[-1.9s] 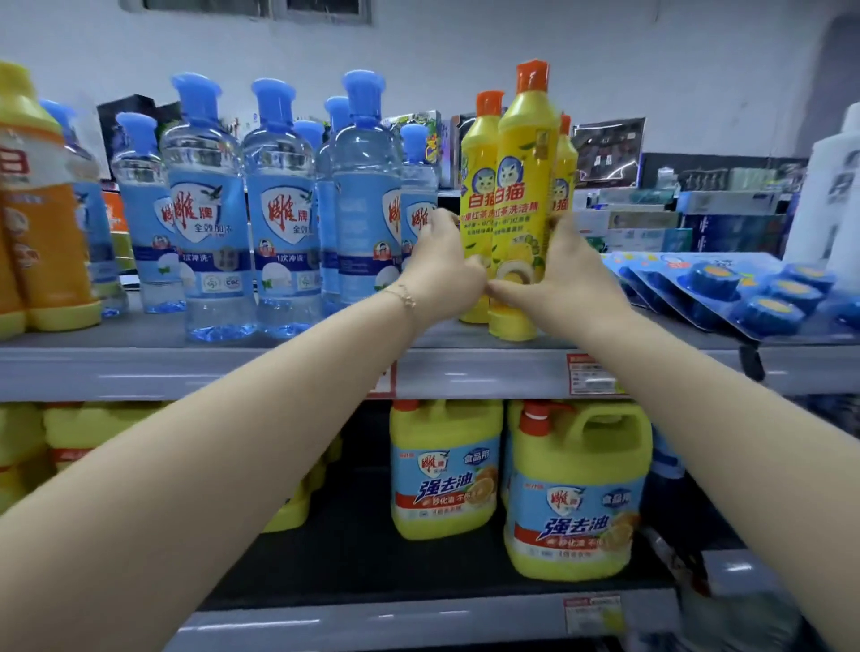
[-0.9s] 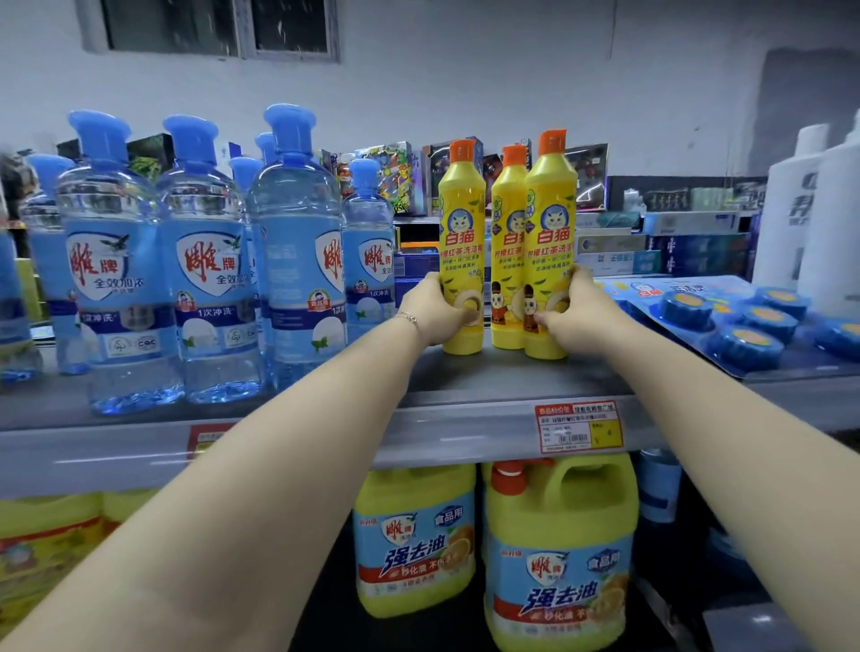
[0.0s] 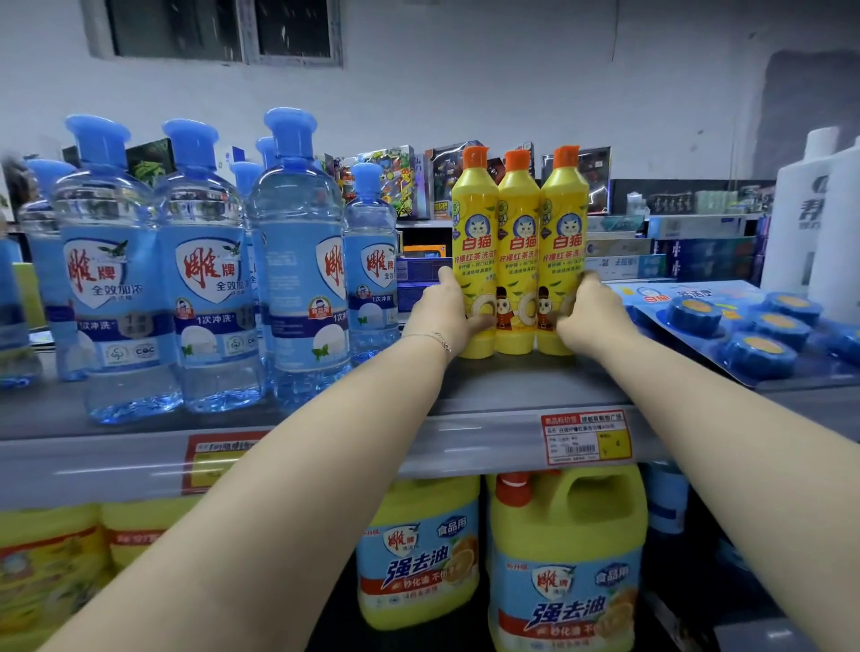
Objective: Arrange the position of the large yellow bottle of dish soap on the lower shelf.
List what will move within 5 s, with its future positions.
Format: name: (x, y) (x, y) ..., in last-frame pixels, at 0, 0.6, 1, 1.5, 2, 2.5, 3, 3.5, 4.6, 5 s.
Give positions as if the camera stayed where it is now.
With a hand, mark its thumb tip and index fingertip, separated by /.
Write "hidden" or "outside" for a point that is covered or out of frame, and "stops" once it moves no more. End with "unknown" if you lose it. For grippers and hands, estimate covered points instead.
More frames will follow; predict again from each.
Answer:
clear blue dish soap bottle: (116, 273) (116, 273) (116, 273) (112, 260) (116, 263) (120, 263) (119, 265) (123, 266) (119, 270) (144, 270)
clear blue dish soap bottle: (207, 269) (207, 269) (207, 269) (210, 266) (214, 266) (216, 266) (215, 267) (220, 267) (195, 212) (195, 212)
clear blue dish soap bottle: (300, 261) (300, 261) (300, 265) (386, 264) (368, 257) stops
clear blue dish soap bottle: (266, 155) (266, 155) (266, 155) (266, 155) (295, 264) (304, 266) (311, 266) (303, 266) (265, 251) (265, 251)
left hand: (495, 316)/(458, 290) (491, 318)/(480, 302) (214, 327)/(162, 281) (239, 355)/(170, 292) (259, 354)/(169, 274) (259, 354)/(164, 269) (255, 356)/(165, 270) (261, 359)/(176, 266) (143, 341)/(59, 299) (174, 346)/(149, 322)
right hand: (559, 319)/(577, 288) (470, 287)/(482, 283) (252, 331)/(336, 212) (353, 310)/(412, 221) (266, 298)/(313, 258) (263, 308)/(325, 269) (275, 328)/(334, 278) (276, 327)/(329, 318) (135, 338)/(167, 330) (159, 326)/(190, 315)

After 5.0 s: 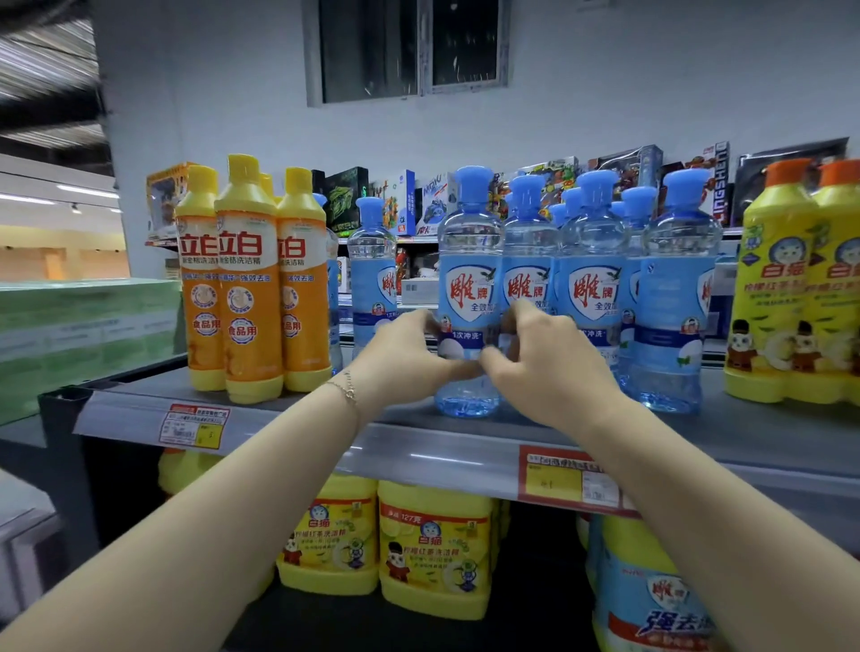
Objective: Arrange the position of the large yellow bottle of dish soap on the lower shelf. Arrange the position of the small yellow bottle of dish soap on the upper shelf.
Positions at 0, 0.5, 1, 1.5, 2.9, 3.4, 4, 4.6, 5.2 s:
clear blue dish soap bottle: (470, 290) (498, 289) (497, 290) (498, 291) (497, 280) stops
clear blue dish soap bottle: (372, 276) (372, 276) (373, 279) (379, 210) (591, 285) stops
clear blue dish soap bottle: (332, 282) (332, 282) (332, 282) (332, 282) (332, 282) hidden hidden (360, 261) (394, 223)
left hand: (487, 358)/(456, 334) (432, 329)/(393, 299) (400, 318)/(361, 314) (418, 272)/(368, 238) (474, 349)/(485, 315) (320, 365)/(314, 304) (315, 355)/(327, 311) (313, 359)/(329, 313) (400, 310)/(384, 273)
right hand: (480, 341)/(498, 331) (469, 335)/(529, 277) (471, 336)/(530, 277) (473, 330)/(537, 279) (469, 334)/(474, 314) (330, 274)/(345, 289) (323, 278)/(308, 302) (348, 268)/(368, 255) (371, 226)/(384, 213)

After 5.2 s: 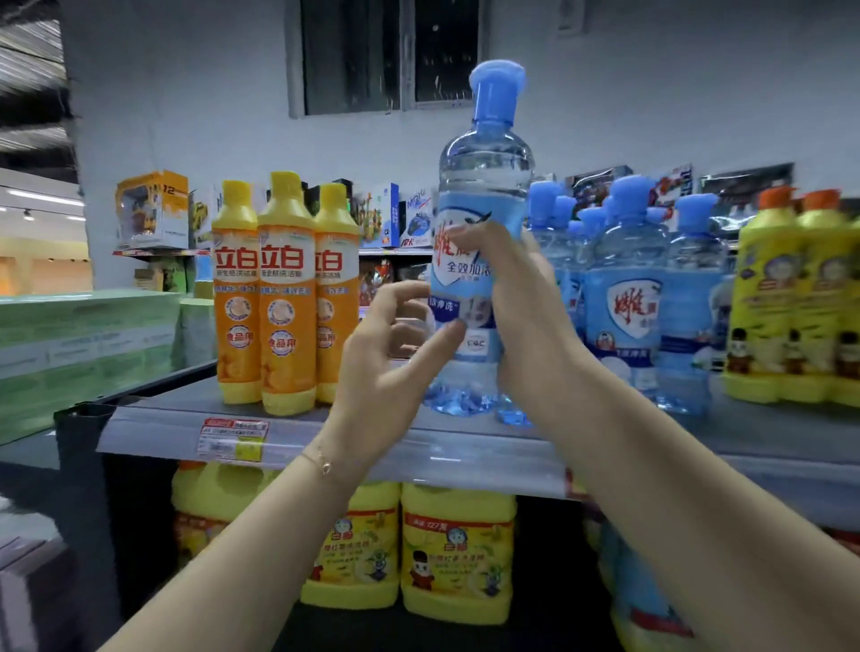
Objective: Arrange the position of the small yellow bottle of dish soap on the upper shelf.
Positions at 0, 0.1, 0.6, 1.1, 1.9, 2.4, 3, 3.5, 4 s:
clear blue dish soap bottle: (547, 242) (547, 242) (547, 242) (547, 242) (547, 242) (547, 242) (569, 302) (559, 309) (559, 309)
clear blue dish soap bottle: (628, 298) (628, 298) (628, 298) (628, 298) (632, 301) (645, 307) (645, 307) (645, 307) hidden
clear blue dish soap bottle: (478, 242) (547, 249) outside (746, 307) (726, 308) (728, 305) (732, 307) (755, 315) hidden
left hand: (472, 322)/(444, 287) (527, 345)/(499, 296) (846, 356)/(805, 277) (675, 383)/(641, 293) (672, 376)/(634, 300) (625, 359)/(550, 298) (589, 340)/(536, 307) (452, 364)/(427, 326) (257, 336)/(184, 276)
right hand: (445, 244)/(452, 231) (514, 255)/(502, 235) (790, 246)/(800, 232) (694, 291)/(702, 294) (675, 354)/(729, 305) (678, 355)/(732, 305) (678, 358)/(739, 306) (506, 394)/(509, 372) (246, 327)/(354, 256)

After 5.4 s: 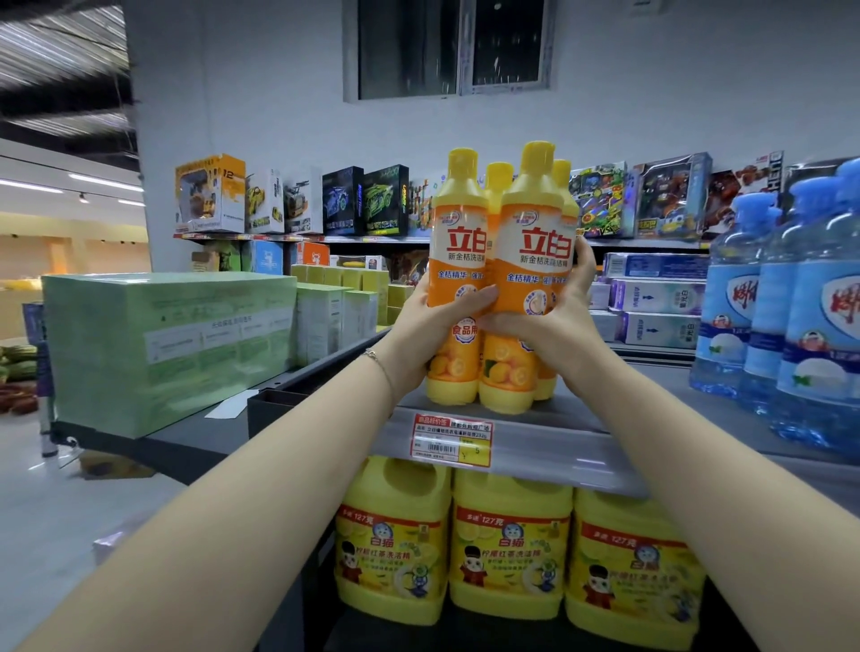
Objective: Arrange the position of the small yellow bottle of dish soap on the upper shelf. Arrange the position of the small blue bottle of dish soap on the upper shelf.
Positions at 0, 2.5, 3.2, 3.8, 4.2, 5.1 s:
orange dish soap bottle with yellow cap: (457, 277) (455, 280) (457, 278) (456, 279) (479, 303) hidden
orange dish soap bottle with yellow cap: (524, 278) (515, 279) (515, 279) (517, 279) (539, 306) hidden
orange dish soap bottle with yellow cap: (566, 235) (554, 257) (554, 257) (554, 257) (554, 257) hidden
orange dish soap bottle with yellow cap: (496, 202) (481, 191) (483, 190) (483, 190) (483, 190) hidden
left hand: (495, 293)/(477, 269) (450, 154)/(450, 158) (475, 294)/(429, 277) (461, 319)/(422, 285) (540, 487)/(538, 450) outside/(854, 560)
right hand: (477, 316)/(567, 234) (472, 315)/(556, 231) (466, 325)/(552, 250) (485, 337)/(544, 302) (547, 468)/(556, 457) outside

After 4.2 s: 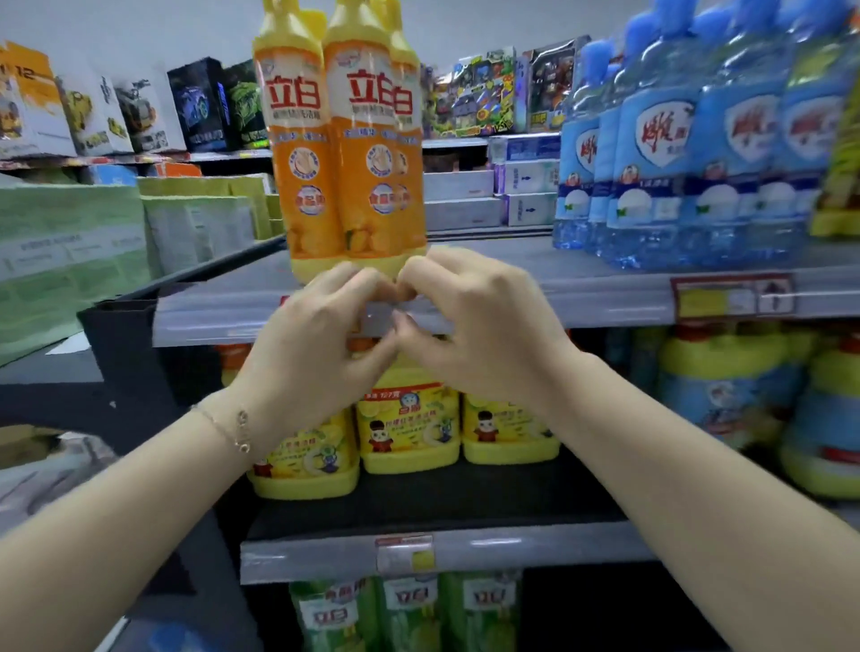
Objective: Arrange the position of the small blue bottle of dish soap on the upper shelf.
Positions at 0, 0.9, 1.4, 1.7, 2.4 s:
large yellow dish soap jug with blue label: (719, 390) (747, 382) stops
large yellow dish soap jug with blue label and red pump: (826, 423) (826, 423) (826, 423) (826, 423) (809, 405)
left hand: (398, 331)/(398, 302) (738, 439)/(665, 362) (708, 428)/(656, 361) (816, 472)/(769, 415) outside/(790, 398)
right hand: (398, 309)/(408, 300) (724, 433)/(769, 370) (724, 446)/(749, 370) (844, 454)/(829, 429) outside

